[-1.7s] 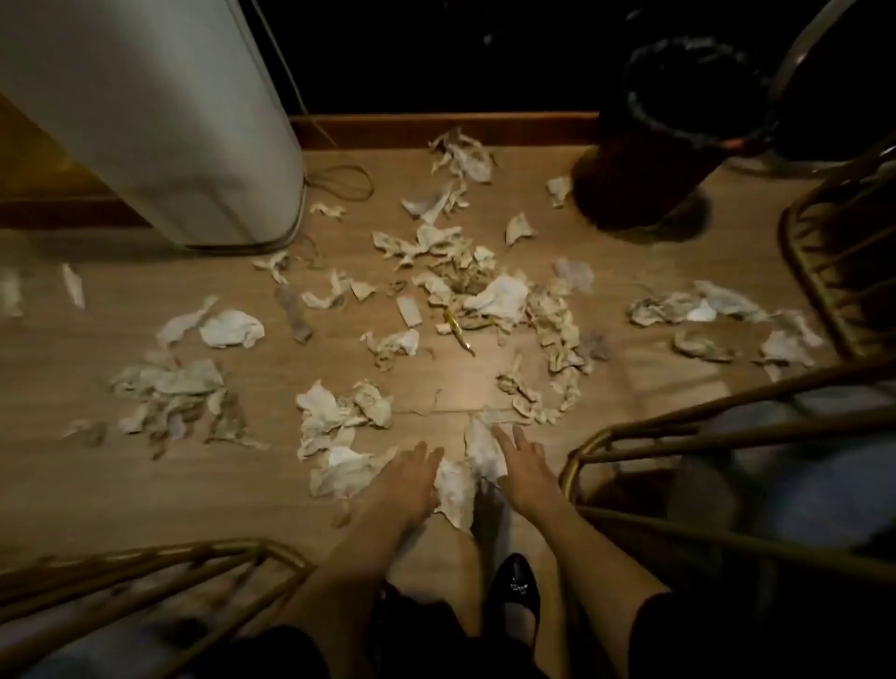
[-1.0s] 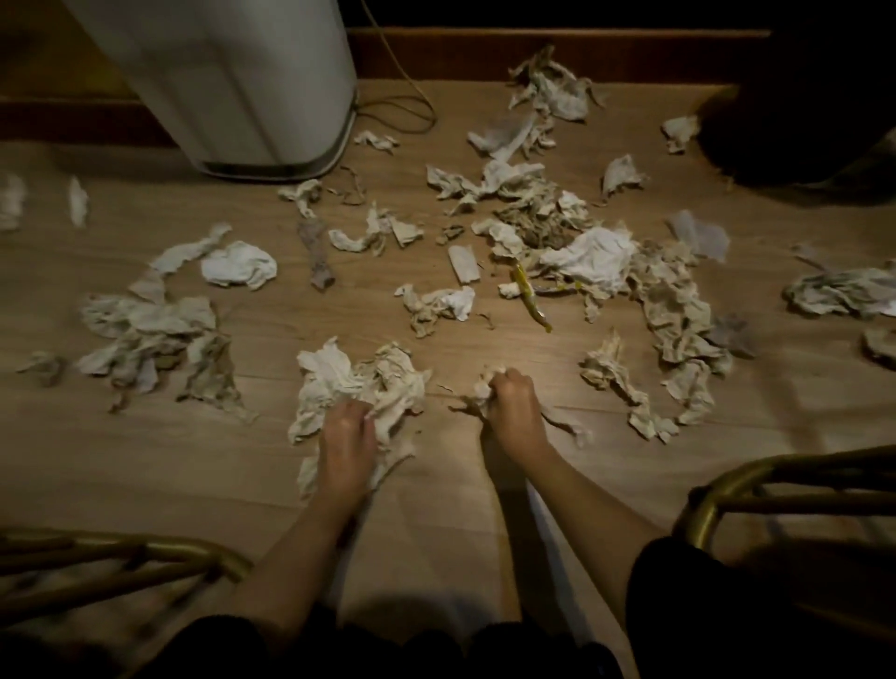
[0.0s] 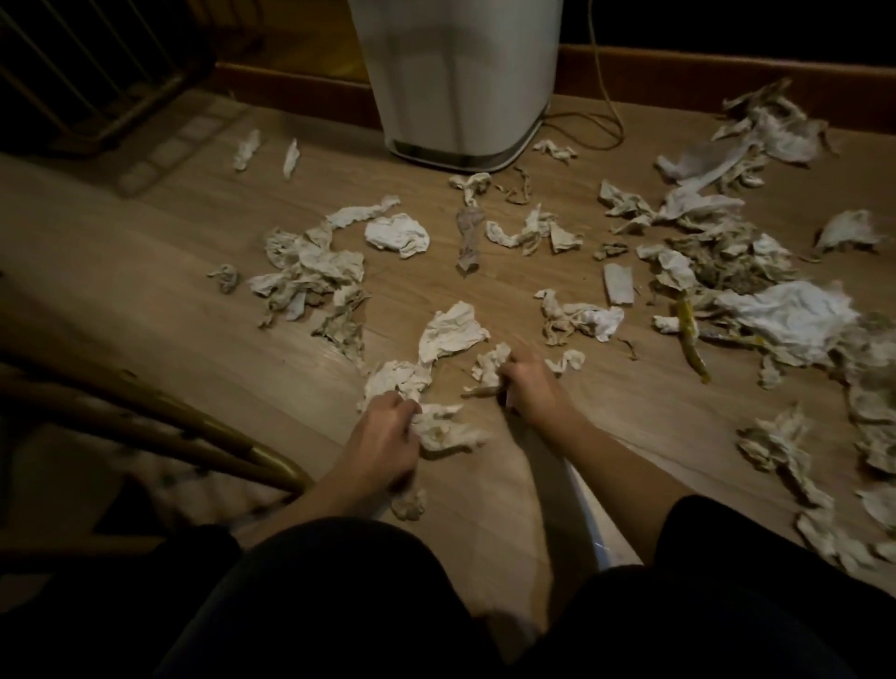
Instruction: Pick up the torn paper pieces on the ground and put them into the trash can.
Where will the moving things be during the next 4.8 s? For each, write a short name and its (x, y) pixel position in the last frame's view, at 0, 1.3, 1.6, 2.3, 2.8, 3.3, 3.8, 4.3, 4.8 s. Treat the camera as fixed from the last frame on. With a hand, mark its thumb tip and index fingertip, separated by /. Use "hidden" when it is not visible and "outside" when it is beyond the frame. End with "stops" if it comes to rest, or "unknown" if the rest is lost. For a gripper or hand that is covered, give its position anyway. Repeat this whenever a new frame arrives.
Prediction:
bunch of torn white tissue: (437, 385) (467, 354) (443, 350) (403, 323) (461, 306) (552, 325) outside outside outside
left hand: (409, 429)/(416, 409) (417, 351)/(423, 351) (377, 317)/(384, 313) (357, 316)/(366, 306) (411, 295)/(414, 293) (510, 311)/(522, 306) outside outside outside
right hand: (508, 385)/(504, 384) (542, 359)/(540, 356) (520, 390)/(511, 396) (442, 331)/(429, 322) (518, 332)/(503, 317) (570, 357)/(565, 341) outside outside outside

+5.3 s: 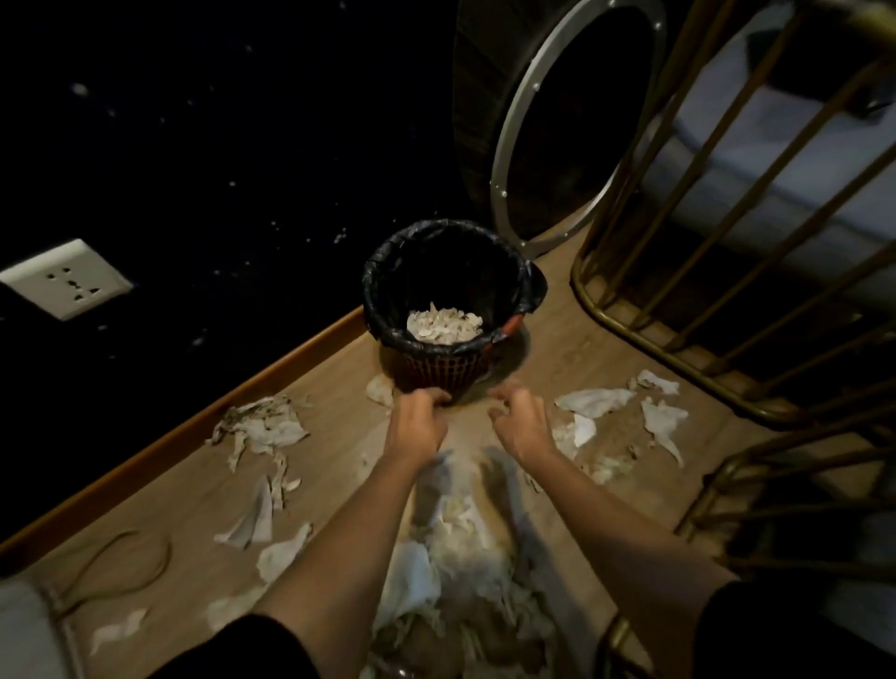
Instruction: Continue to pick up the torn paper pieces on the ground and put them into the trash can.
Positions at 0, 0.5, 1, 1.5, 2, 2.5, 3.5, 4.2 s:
bunch of stained tissue with yellow wrapper: (441, 567) (441, 567) (472, 542) (477, 586) (460, 587) (387, 513) (411, 455) (452, 274)
left hand: (431, 416)/(446, 397) (449, 597)/(466, 546) (459, 567)/(471, 553) outside/(490, 637) (443, 650)/(444, 623) (352, 608)/(342, 566) (378, 518)/(382, 479) (450, 294)/(432, 269)
right hand: (496, 410)/(491, 394) (507, 583)/(501, 544) (500, 582)/(488, 568) (544, 622)/(540, 606) (514, 628)/(510, 597) (438, 518)/(438, 496) (440, 493)/(436, 485) (473, 295)/(486, 275)

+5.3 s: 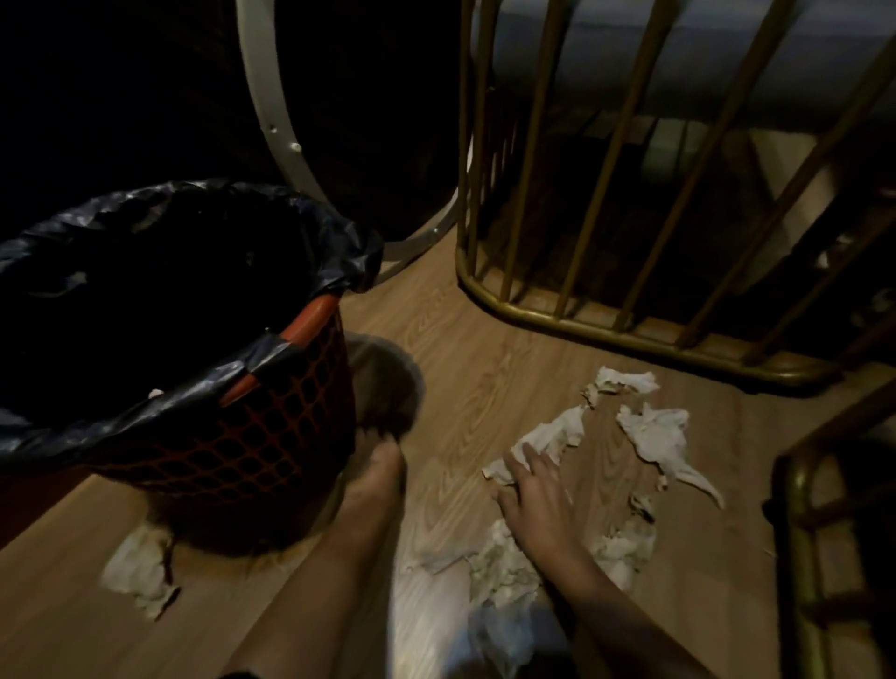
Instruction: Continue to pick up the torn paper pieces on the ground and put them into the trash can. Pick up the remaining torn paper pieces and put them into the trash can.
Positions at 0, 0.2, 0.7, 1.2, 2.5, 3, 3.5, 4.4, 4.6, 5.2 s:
bunch of white and beige paper scraps: (574, 483) (589, 479) (574, 477) (569, 533) outside hidden hidden hidden hidden hidden
long white paper strip: hidden hidden hidden hidden (247, 491) (166, 490) stops
left hand: (388, 449)/(377, 432) (425, 450)/(426, 465) (516, 555)/(522, 536) (477, 601)/(493, 541) outside (236, 657)/(261, 587) outside outside outside outside
right hand: (502, 487)/(509, 451) (550, 472)/(533, 454) (596, 423)/(587, 400) (646, 488)/(645, 461) (124, 332)/(141, 284) (497, 537)/(484, 504) (466, 558)/(457, 558) (189, 661)/(158, 652) (139, 608)/(104, 580) outside

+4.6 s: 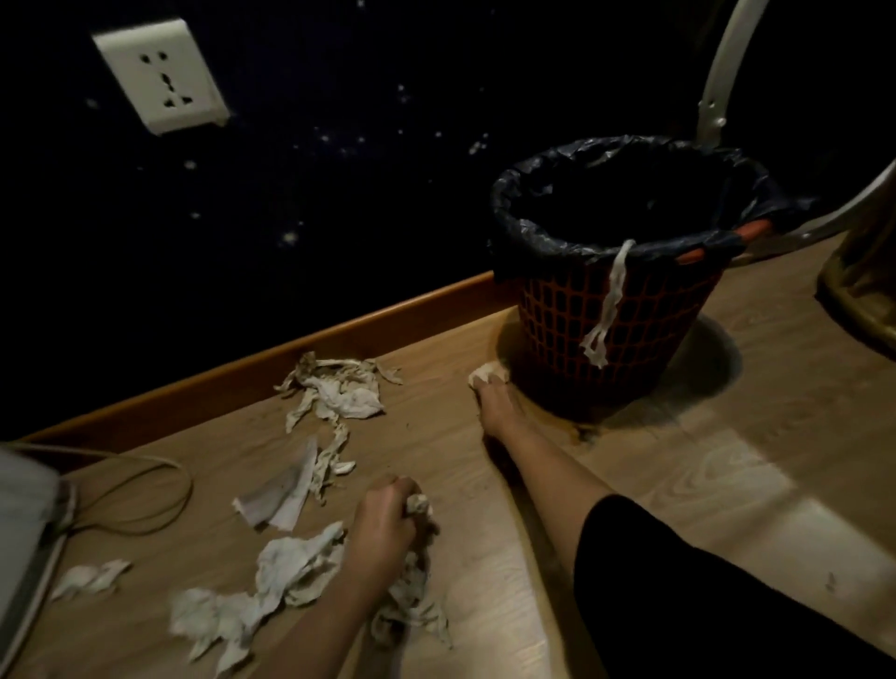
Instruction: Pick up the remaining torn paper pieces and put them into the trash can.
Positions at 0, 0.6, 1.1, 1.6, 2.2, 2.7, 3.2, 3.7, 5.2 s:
wad of crumpled tissue scraps: (308, 564) (337, 577) (377, 567) (575, 161) hidden hidden hidden hidden hidden
bunch of shredded tissue and grey sheet: (336, 389) (336, 389) (336, 389) (336, 389) (336, 389) (336, 389) (336, 389) (333, 408) (447, 271)
long white paper strip: (610, 305) (610, 305) (610, 305) (610, 305) (602, 299) (596, 232) hidden hidden hidden
left hand: (406, 514)/(422, 504) (356, 609)/(325, 550) (341, 595)/(356, 555) (532, 198)/(532, 136) (476, 309)/(470, 268) (434, 470)/(442, 441) (370, 496)/(378, 459) (330, 489)/(309, 445) (404, 279)/(415, 272)
right hand: (495, 398)/(482, 373) (390, 616)/(377, 583) (436, 547)/(417, 531) (619, 178)/(617, 149) (623, 257)/(601, 260) (627, 222)/(641, 215) (459, 386)/(442, 367) (403, 519)/(389, 522) (458, 266)/(444, 255)

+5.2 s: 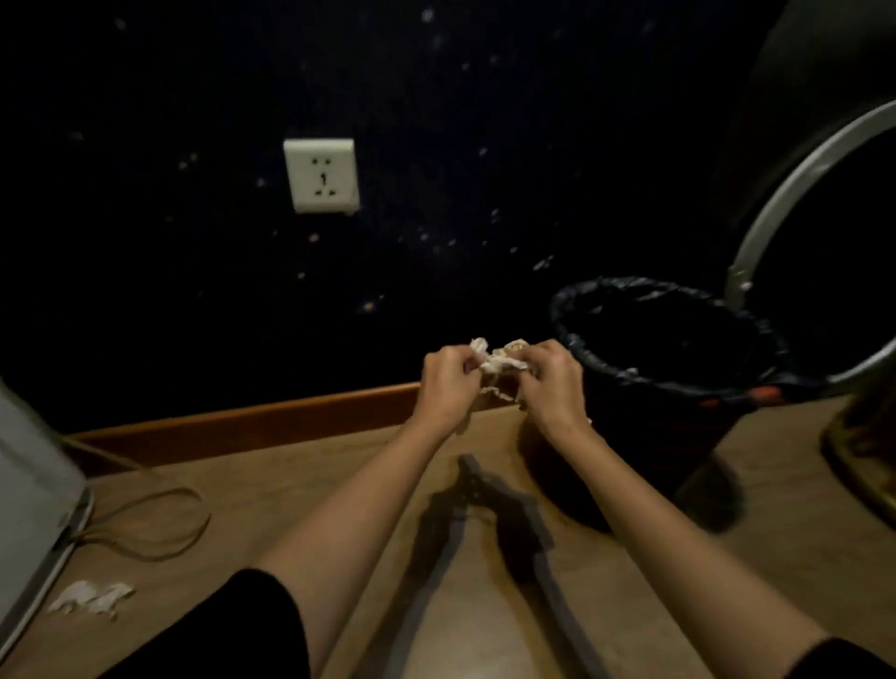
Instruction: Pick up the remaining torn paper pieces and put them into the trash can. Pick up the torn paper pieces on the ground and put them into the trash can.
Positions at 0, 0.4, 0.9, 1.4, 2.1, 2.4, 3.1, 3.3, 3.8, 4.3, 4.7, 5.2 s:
bunch of shredded tissue and grey sheet: (498, 364) (629, 319) hidden hidden hidden hidden hidden hidden hidden hidden hidden hidden
left hand: (476, 371)/(485, 367) (628, 297)/(642, 248) (300, 499)/(317, 478) outside/(223, 673) outside outside outside outside outside outside outside outside
right hand: (523, 369)/(512, 357) (660, 313)/(662, 300) (393, 423)/(381, 403) (319, 588)/(310, 585) (57, 656)/(65, 597) (77, 664)/(72, 654) outside outside outside outside outside outside

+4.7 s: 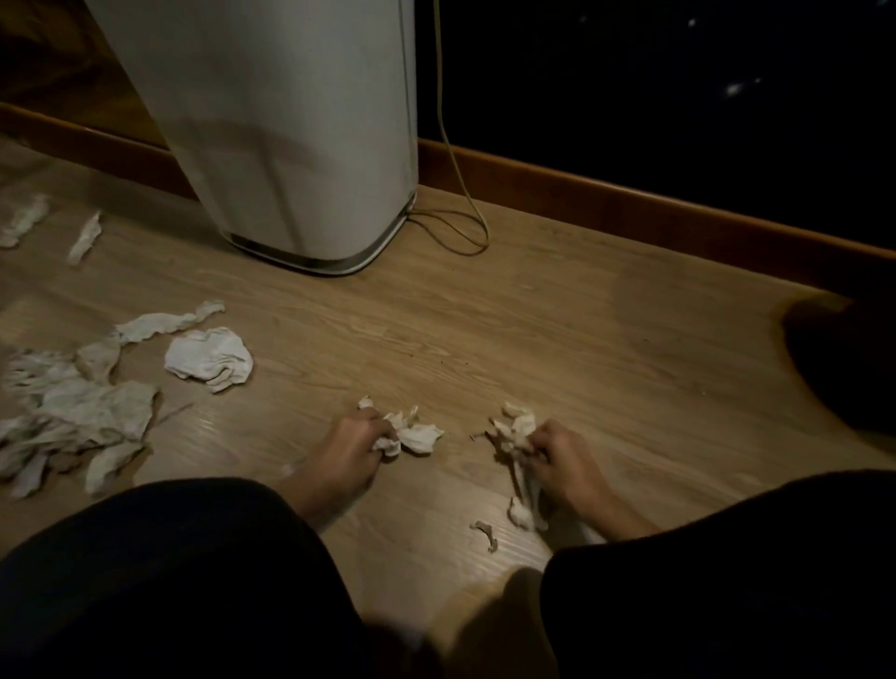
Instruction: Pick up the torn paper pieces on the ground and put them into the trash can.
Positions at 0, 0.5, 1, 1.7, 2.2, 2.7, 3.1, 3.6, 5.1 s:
bunch of small twisted paper scraps: (459, 440) (451, 481) (474, 452) (577, 374) outside outside outside hidden hidden
left hand: (370, 456)/(389, 444) (400, 472)/(421, 464) (426, 429)/(441, 414) (573, 366)/(566, 356) outside outside (776, 89)/(802, 96) (243, 274)/(259, 267) outside
right hand: (515, 450)/(518, 450) (481, 541)/(469, 519) (523, 520)/(508, 512) (586, 406)/(571, 396) outside outside outside (318, 290)/(322, 276) (107, 391)/(106, 395)

